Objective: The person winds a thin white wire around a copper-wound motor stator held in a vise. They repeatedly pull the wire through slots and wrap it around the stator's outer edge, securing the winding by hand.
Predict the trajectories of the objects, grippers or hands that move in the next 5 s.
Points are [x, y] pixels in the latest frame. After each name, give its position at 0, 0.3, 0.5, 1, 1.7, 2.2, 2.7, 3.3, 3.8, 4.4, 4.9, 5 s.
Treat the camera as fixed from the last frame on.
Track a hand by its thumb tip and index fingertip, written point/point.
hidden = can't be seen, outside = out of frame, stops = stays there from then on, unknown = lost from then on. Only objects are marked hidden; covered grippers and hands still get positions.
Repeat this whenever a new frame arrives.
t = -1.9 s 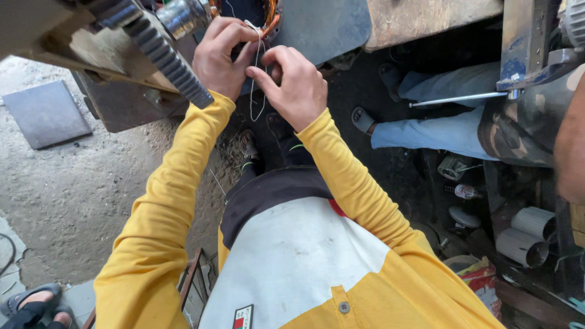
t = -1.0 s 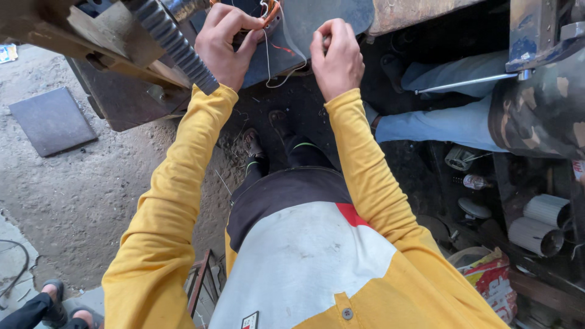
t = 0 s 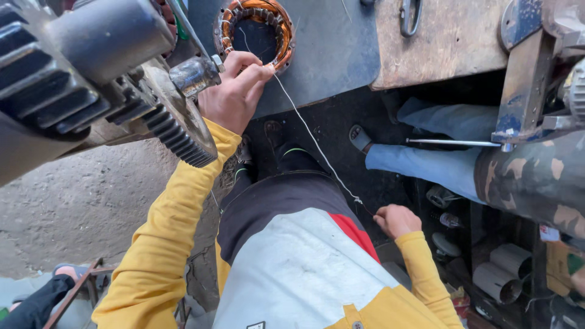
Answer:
white binding thread: [313, 137] [278, 81] [278, 75] [277, 76] [279, 58] [291, 33] [291, 53] [291, 54] [348, 137] [340, 139] [283, 73] [281, 65]
copper-wound motor stator: [255, 35] [252, 28] [245, 26] [247, 29] [245, 30] [240, 29] [244, 38] [231, 30] [224, 33] [229, 28] [236, 46] [237, 46]
left hand: [266, 76]/[266, 71] [262, 74]/[266, 64] [256, 73]/[261, 64] [255, 72]/[262, 65] [263, 68]/[255, 63] [265, 64]/[254, 48] [264, 75]/[259, 55] [258, 61]/[252, 56] [234, 71]/[231, 73] [238, 72]/[235, 68] [246, 95]/[250, 76] [251, 96]/[252, 77]
right hand: [370, 205]/[372, 202] [280, 96]/[290, 83] [285, 73]/[287, 99] [289, 55]/[287, 75] [271, 66]/[262, 51] [278, 55]/[274, 30] outside [354, 15]/[331, 19] [446, 207]/[437, 212] [434, 208]/[437, 200] [300, 44]/[287, 38] [284, 44]/[271, 34]

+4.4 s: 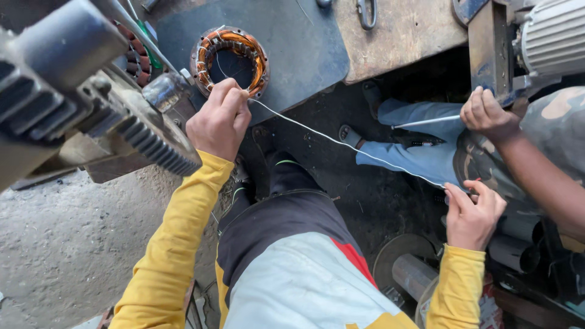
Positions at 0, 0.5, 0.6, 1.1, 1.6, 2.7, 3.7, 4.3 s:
white binding thread: [346, 144] [286, 95] [282, 87] [270, 83] [278, 87] [287, 111] stops
copper-wound motor stator: [231, 64] [239, 78] [240, 78] [242, 77] [240, 75] [240, 71] stops
left hand: [244, 101]/[241, 98] [255, 119]/[256, 102] [259, 120]/[258, 103] [261, 115]/[260, 100] [259, 119]/[258, 103] [258, 112]/[260, 98] [261, 113]/[262, 102] [260, 105]/[260, 96]
right hand: [449, 194]/[449, 186] [297, 67]/[285, 64] [283, 69]/[270, 63] [271, 66]/[252, 70] [272, 73]/[268, 63] [275, 100]/[265, 94] [305, 95]/[297, 115] [269, 103]/[261, 88]

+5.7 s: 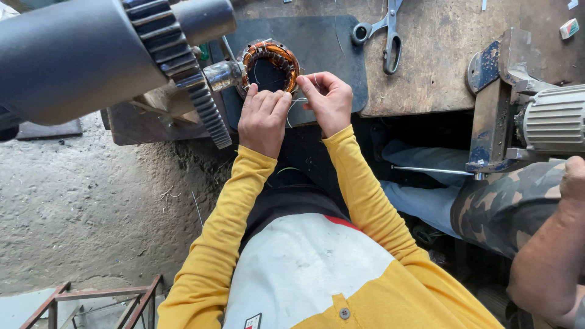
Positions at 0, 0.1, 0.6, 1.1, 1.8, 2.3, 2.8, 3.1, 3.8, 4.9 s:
white binding thread: [298, 101] [298, 101] [299, 100] [299, 99] [302, 106] [306, 103] [310, 88] [310, 90] [310, 84] [349, 121]
copper-wound motor stator: [269, 69] [269, 69] [279, 73] [265, 50] [268, 73] [272, 82] [269, 86] [268, 83] [269, 81] [281, 71]
left hand: [286, 104]/[288, 92] [285, 104]/[287, 92] [283, 105]/[286, 93] [279, 105]/[286, 91] [286, 104]/[286, 93] [288, 114]/[290, 100] [287, 116]/[289, 103] [286, 113]/[287, 101] [286, 113]/[288, 98] [289, 105]/[292, 100]
right hand: [302, 79]/[302, 81] [303, 80]/[303, 81] [299, 75]/[302, 77] [300, 78]/[305, 83] [299, 97]/[296, 97] [299, 96]/[299, 101] [296, 90]/[300, 88] [293, 91]/[298, 92] [297, 88]/[302, 89] [395, 134]/[385, 134]

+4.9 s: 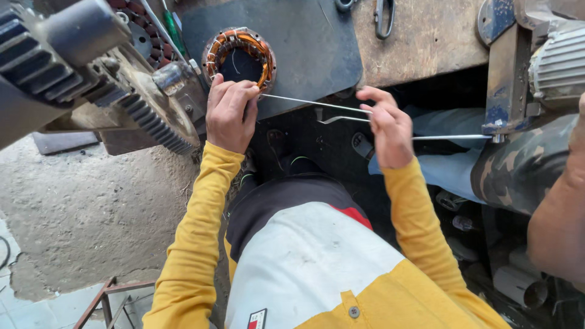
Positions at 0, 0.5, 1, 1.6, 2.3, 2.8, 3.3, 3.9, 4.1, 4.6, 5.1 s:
white binding thread: [324, 105] [357, 143] [312, 117] [286, 80] [282, 84] [280, 88] [296, 100] [277, 137] [269, 123] [308, 111] [291, 93]
copper-wound motor stator: [239, 62] [245, 54] [251, 65] [263, 89] [262, 92] [259, 81] [258, 74] [260, 69] [258, 69] [258, 58] [255, 58]
left hand: [255, 98]/[256, 92] [256, 92]/[258, 85] [259, 106]/[262, 97] [268, 125]/[270, 111] [266, 124]/[269, 114] [262, 118]/[267, 108] [267, 113]/[266, 105] [270, 100]/[266, 93] [269, 100]/[264, 92] [268, 97]/[267, 91] [262, 100]/[271, 94]
right hand: [377, 113]/[367, 114] [462, 209]/[464, 207] [347, 81]/[338, 74] [294, 71]/[266, 76] [292, 72]/[269, 78] [273, 92]/[262, 86] [289, 122]/[296, 112] [282, 142]/[279, 136] [279, 110]/[290, 113] [345, 151]/[352, 141] [325, 103]/[311, 119]

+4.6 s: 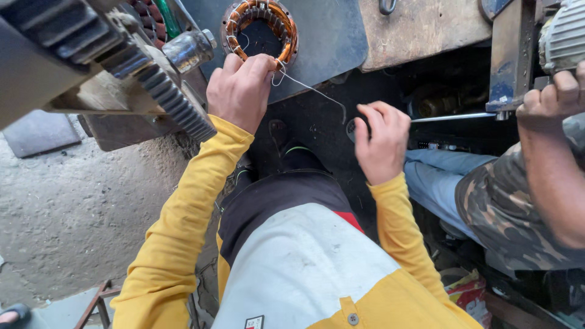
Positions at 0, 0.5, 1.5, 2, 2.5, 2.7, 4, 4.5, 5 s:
white binding thread: [311, 90] [298, 67] [292, 67] [275, 52] [286, 62] [283, 63] [363, 95] [362, 110] [307, 97]
copper-wound motor stator: [260, 33] [256, 33] [260, 32] [256, 26] [244, 28] [245, 27] [249, 27] [249, 37] [252, 76]
left hand: [271, 75]/[270, 69] [265, 79]/[274, 72] [268, 77]/[279, 64] [268, 66]/[264, 55] [267, 67]/[263, 53] [267, 66]/[264, 58] [254, 70]/[259, 57] [257, 76]/[255, 56] [264, 114]/[261, 97]
right hand: [351, 129]/[358, 119] [336, 75]/[319, 94] [297, 50]/[289, 47] [277, 61]/[274, 50] [333, 30]/[317, 36] [323, 22]/[304, 33] [457, 126]/[449, 134] [466, 126]/[471, 113] [307, 65]/[286, 58]

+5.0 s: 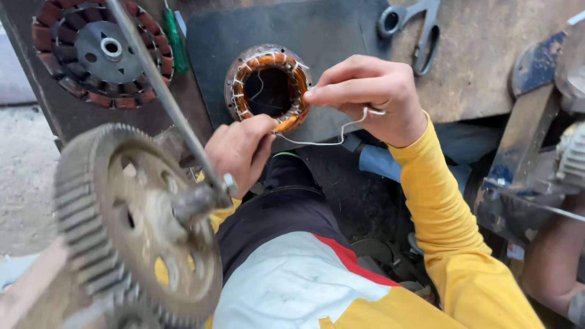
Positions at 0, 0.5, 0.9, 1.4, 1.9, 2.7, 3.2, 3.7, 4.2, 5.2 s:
white binding thread: [329, 143] [314, 119] [316, 117] [315, 110] [319, 121] [327, 140] [316, 141] [320, 151] [316, 146] [322, 135]
copper-wound motor stator: [268, 90] [275, 93] [275, 95] [271, 90] [271, 87] [276, 85] [284, 91] [295, 89] stops
left hand: [272, 136]/[274, 122] [276, 142]/[277, 133] [276, 142]/[275, 142] [277, 135]/[278, 122] [277, 132]/[278, 124] [279, 134]/[282, 118] [288, 134]/[291, 125] [291, 127]/[297, 116] [285, 124]/[296, 116] [283, 130]/[294, 129]
right hand: [338, 98]/[317, 93] [309, 107]/[275, 101] [302, 106]/[272, 101] [290, 99]/[273, 101] [290, 105]/[277, 103] [335, 118]/[335, 110] [337, 211]/[340, 216] [310, 134]/[308, 112] [317, 131]/[325, 109] [368, 125]/[345, 135]

